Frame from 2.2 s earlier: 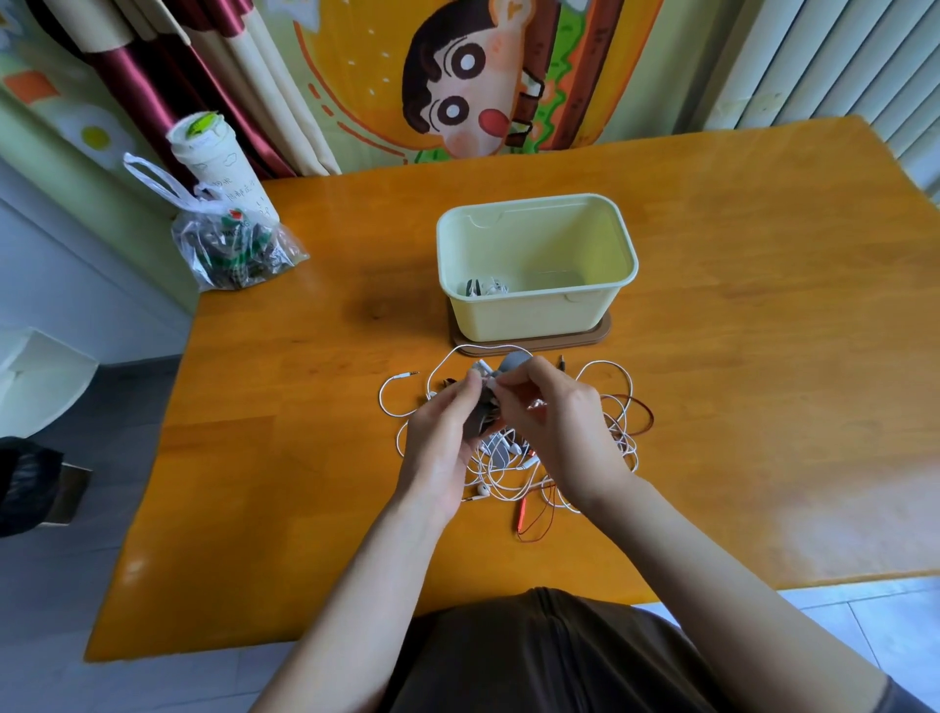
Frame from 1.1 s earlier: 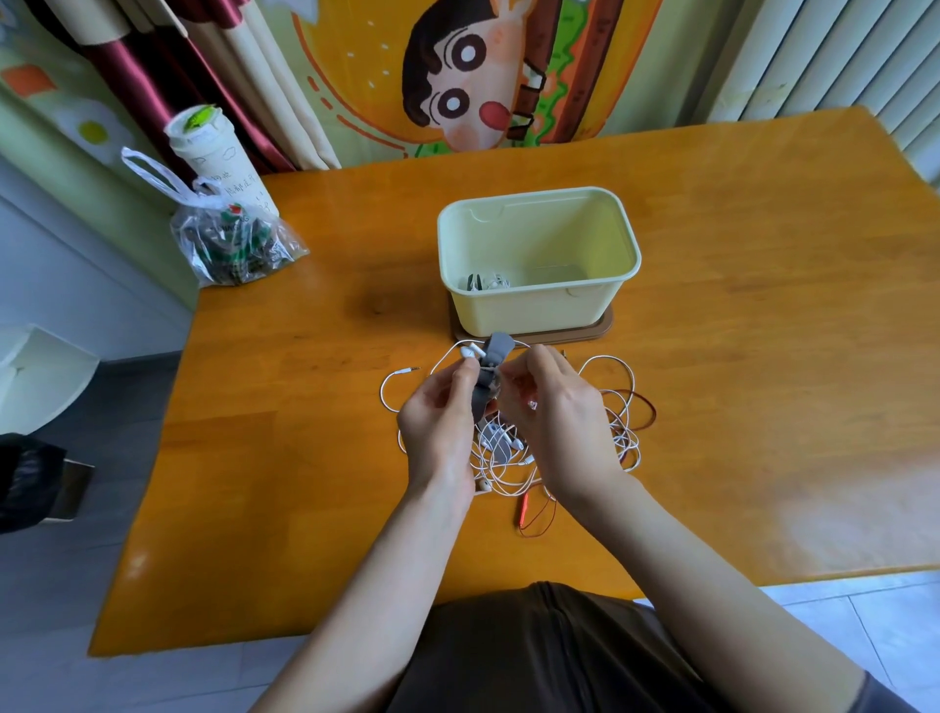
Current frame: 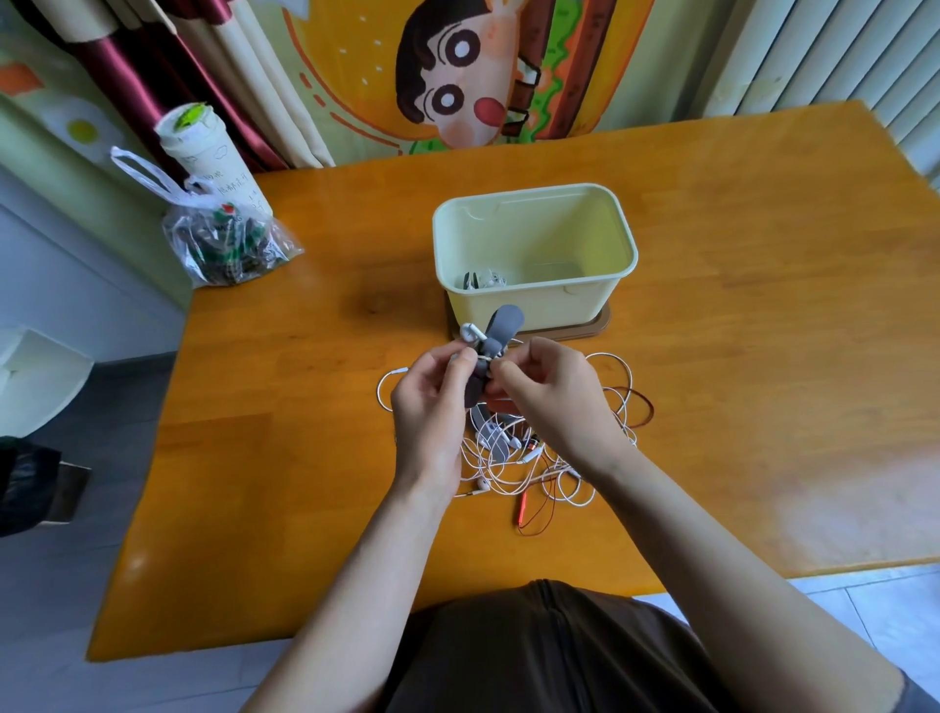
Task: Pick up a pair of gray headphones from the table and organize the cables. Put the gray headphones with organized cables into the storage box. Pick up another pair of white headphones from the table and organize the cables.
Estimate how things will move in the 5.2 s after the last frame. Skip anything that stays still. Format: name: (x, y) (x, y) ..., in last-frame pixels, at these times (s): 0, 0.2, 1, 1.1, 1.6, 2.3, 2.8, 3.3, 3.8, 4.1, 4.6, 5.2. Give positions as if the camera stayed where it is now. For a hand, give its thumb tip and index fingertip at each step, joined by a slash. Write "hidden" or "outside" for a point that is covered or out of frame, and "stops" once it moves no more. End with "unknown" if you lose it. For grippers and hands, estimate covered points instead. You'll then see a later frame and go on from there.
gray earphones wound on a dark gray cable holder: (489, 351) (487, 357) (507, 311) (509, 298) (533, 249) (523, 292) (521, 274) stops
white wired earphones: (617, 419) (617, 419) (617, 419) (617, 419) (617, 419) (617, 419) (617, 419) (581, 399) (555, 372) (545, 370) (500, 313) (498, 285)
left hand: (467, 350)/(477, 344) (465, 356)/(474, 353) (495, 317)/(496, 313) (494, 304)/(497, 306) (475, 298)/(470, 290) (473, 306)/(469, 299) (497, 347)/(492, 340) (488, 406)/(489, 418) (488, 383)/(495, 395) (470, 351)/(489, 358) (471, 277)/(499, 281) (489, 253)/(518, 257)
right hand: (497, 366)/(492, 378) (493, 370)/(496, 384) (492, 346)/(509, 295) (497, 327)/(513, 280) (531, 266)/(540, 232) (540, 279)/(543, 287) (517, 325)/(517, 323) (500, 392)/(502, 376) (541, 286)/(532, 299) (567, 290)/(555, 296) (488, 349)/(501, 361) (464, 346)/(463, 344)

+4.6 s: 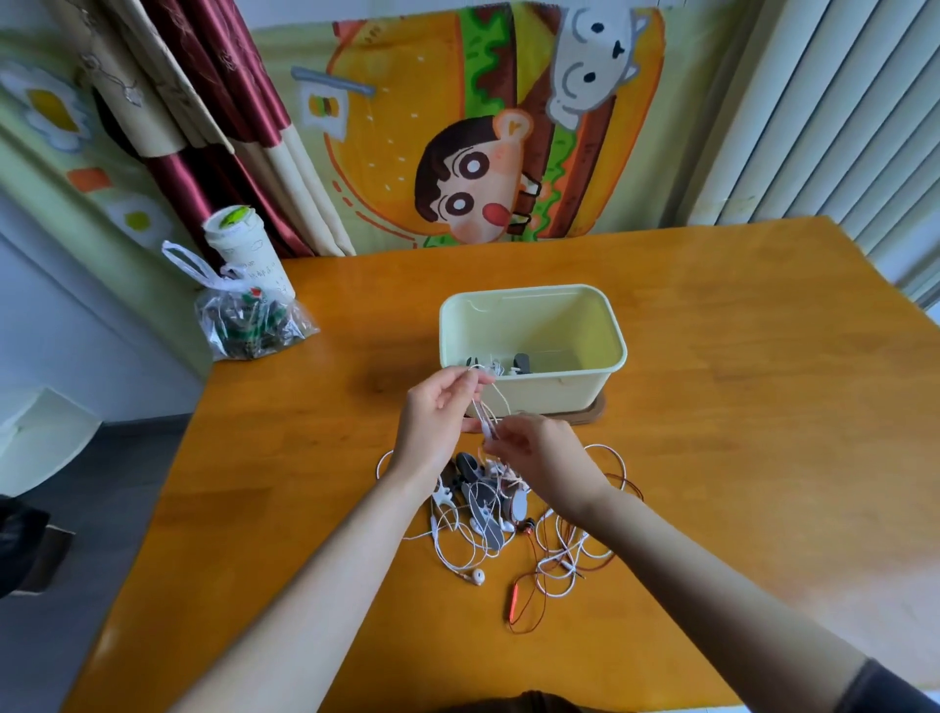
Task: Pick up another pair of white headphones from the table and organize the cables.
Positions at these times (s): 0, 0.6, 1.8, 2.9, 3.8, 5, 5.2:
white wired earphones: (491, 419) (491, 394) (463, 385) (479, 355) (455, 388) (501, 420) (489, 410)
left hand: (470, 374)/(495, 379) (486, 355)/(512, 360) (373, 354)/(403, 369) (404, 398)/(404, 378) (428, 362)/(433, 380) (477, 387)/(493, 396) (475, 383)/(477, 385)
right hand: (484, 439)/(496, 451) (461, 437)/(460, 434) (521, 395)/(515, 417) (536, 345)/(535, 359) (496, 421)/(505, 435) (504, 401)/(493, 348) (503, 398)/(478, 369)

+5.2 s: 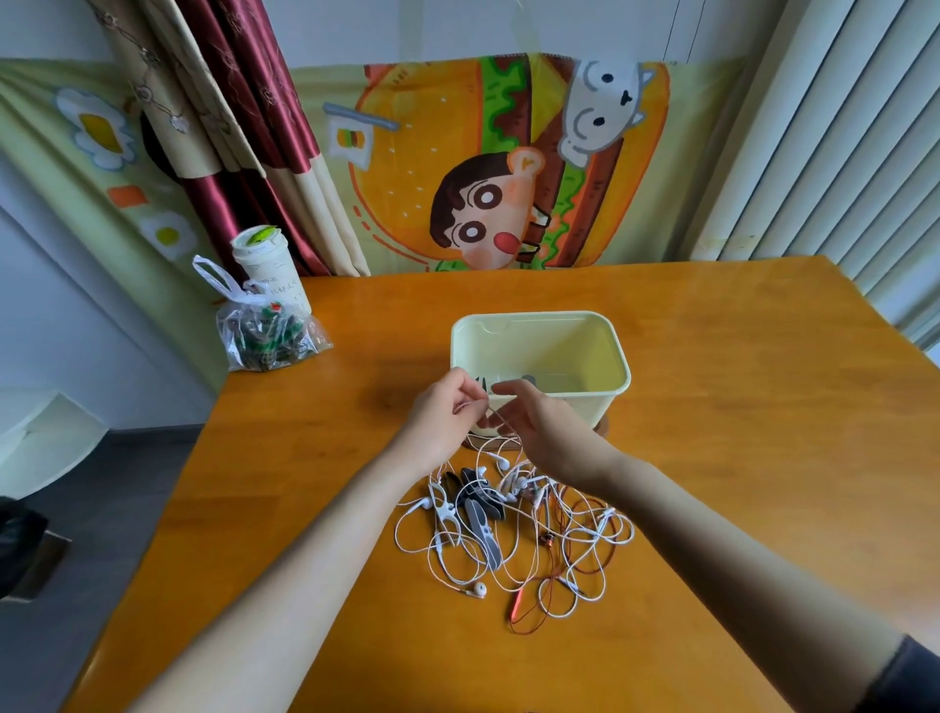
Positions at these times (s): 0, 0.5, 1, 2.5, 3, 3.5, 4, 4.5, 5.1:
white wired earphones: (496, 426) (594, 463) (509, 440) (520, 442) (579, 489) (588, 495) (580, 504) (576, 498) (579, 519)
light gray cable winder: (480, 532) (480, 532) (480, 532) (480, 532) (480, 532) (492, 540) (494, 482) (493, 468) (521, 476)
left hand: (485, 398)/(488, 400) (449, 451)/(451, 477) (498, 397)/(494, 428) (507, 441)/(506, 446) (481, 512)/(496, 510) (469, 515)/(507, 497) (491, 495)/(487, 468) (497, 468)/(477, 446) (527, 489)/(515, 466)
right hand: (512, 413)/(489, 385) (631, 378)/(618, 388) (500, 419)/(496, 422) (522, 436)/(518, 443) (558, 478)/(558, 492) (550, 491)/(547, 505) (572, 482)/(569, 497) (560, 437)/(550, 445) (542, 439)/(539, 451)

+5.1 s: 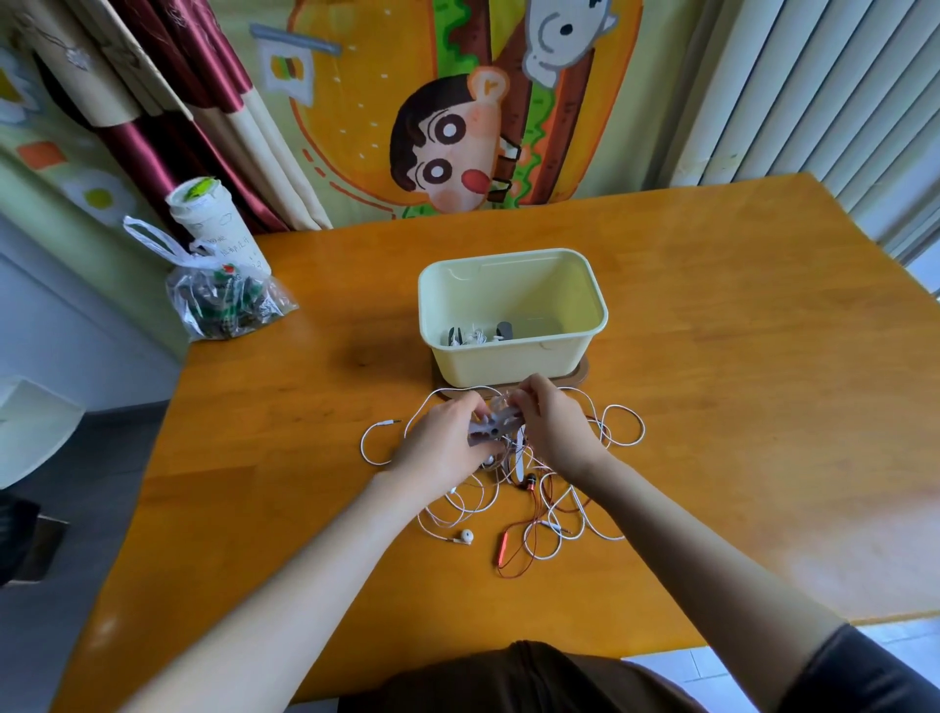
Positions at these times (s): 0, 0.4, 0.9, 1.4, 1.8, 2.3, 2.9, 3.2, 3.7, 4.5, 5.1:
white wired earphones: (558, 463) (558, 454) (504, 415) (492, 400) (487, 399) (485, 401) (485, 399) (483, 399) (478, 398) (480, 408) (485, 402)
light gray cable winder: (493, 426) (495, 434) (487, 407) (490, 395) (486, 394) (482, 400) (485, 397) (479, 397) stops
left hand: (504, 438)/(491, 416) (501, 434)/(487, 432) (499, 405)/(489, 405) (485, 392)/(504, 398) (483, 398)/(502, 399) (477, 392)/(493, 387) (479, 387)/(499, 382) (475, 390)/(493, 386) (484, 392)/(500, 394) (464, 385)/(483, 390) (467, 390)/(490, 396)
right hand: (517, 386)/(514, 399) (525, 376)/(520, 384) (500, 402)/(507, 419) (495, 399)/(502, 419) (498, 402)/(500, 422) (492, 397)/(497, 416) (493, 394)/(499, 402) (488, 398)/(493, 411) (490, 401)/(498, 422) (480, 405)/(492, 426) (492, 399)/(498, 414)

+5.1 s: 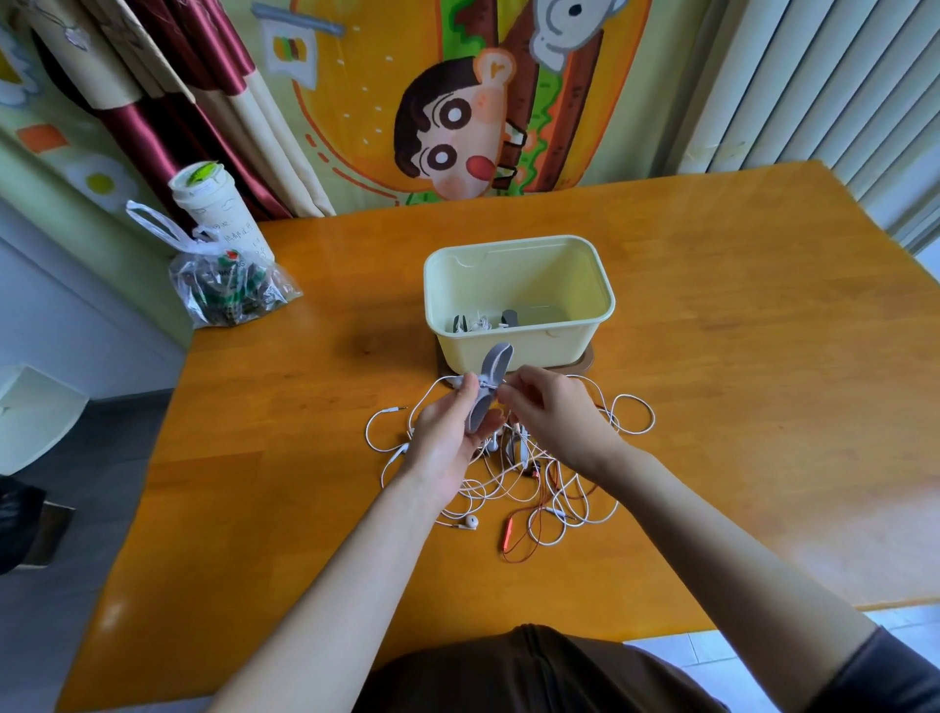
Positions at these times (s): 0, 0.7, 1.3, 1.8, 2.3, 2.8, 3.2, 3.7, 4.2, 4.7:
white wired earphones: (492, 388) (509, 408) (514, 415) (497, 416) (513, 417) (521, 421) (522, 404) (495, 381) (487, 392) (522, 419)
light gray cable winder: (488, 387) (497, 411) (504, 421) (493, 423) (505, 425) (512, 430) (515, 412) (482, 372) (479, 390) (514, 425)
left hand: (474, 376)/(497, 382) (485, 398)/(497, 377) (511, 424)/(510, 407) (481, 411)/(481, 417) (497, 435)/(503, 410) (508, 447)/(511, 416) (512, 422)/(516, 396) (486, 386)/(490, 373) (486, 403)/(476, 389) (500, 434)/(509, 408)
right hand: (499, 385)/(505, 400) (518, 383)/(518, 371) (519, 387)/(524, 386) (513, 407)/(511, 394) (523, 405)/(525, 399) (533, 389)/(535, 391) (541, 373)/(540, 382) (511, 400)/(506, 414) (509, 402)/(507, 410) (527, 380)/(538, 386)

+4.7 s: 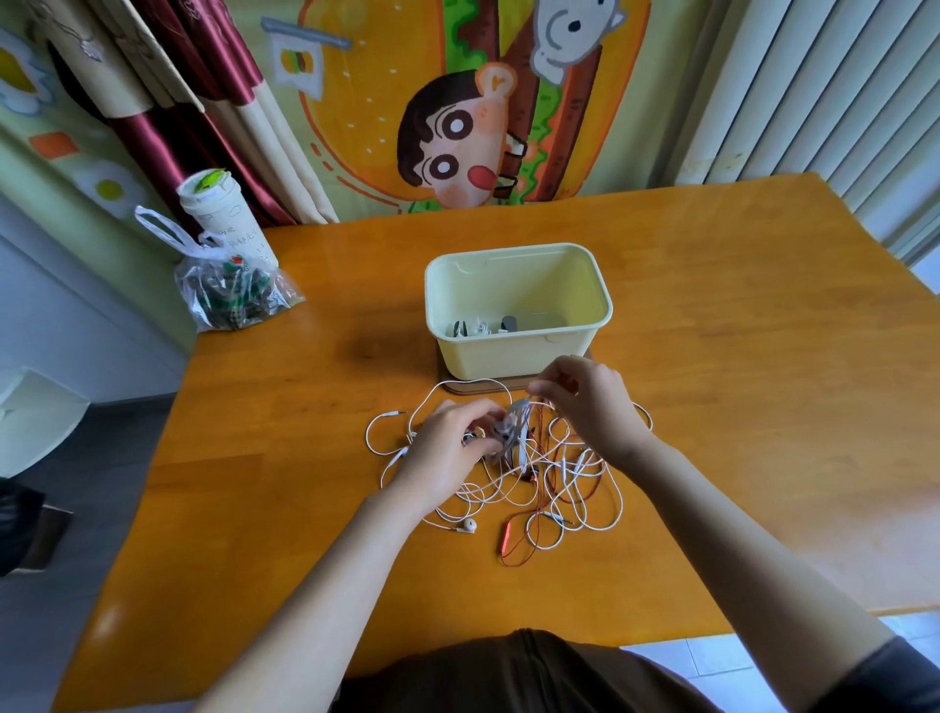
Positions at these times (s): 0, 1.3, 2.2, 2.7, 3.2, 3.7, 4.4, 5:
white wired earphones: (520, 422) (503, 402) (494, 365) (477, 368) (511, 412) (521, 410) (501, 370) (502, 405)
light gray cable winder: (513, 428) (499, 399) (489, 364) (475, 366) (502, 411) (517, 414) (501, 370) (505, 406)
left hand: (499, 437)/(508, 411) (493, 412)/(494, 394) (497, 380)/(492, 363) (483, 381)/(471, 373) (492, 421)/(499, 399) (512, 428)/(513, 405) (506, 385)/(502, 373) (495, 419)/(500, 405)
right hand: (525, 383)/(536, 389) (515, 384)/(527, 398) (522, 387)/(525, 418) (514, 397)/(505, 410) (526, 377)/(534, 389) (545, 365)/(546, 377) (526, 406)/(519, 430) (520, 401)/(522, 407)

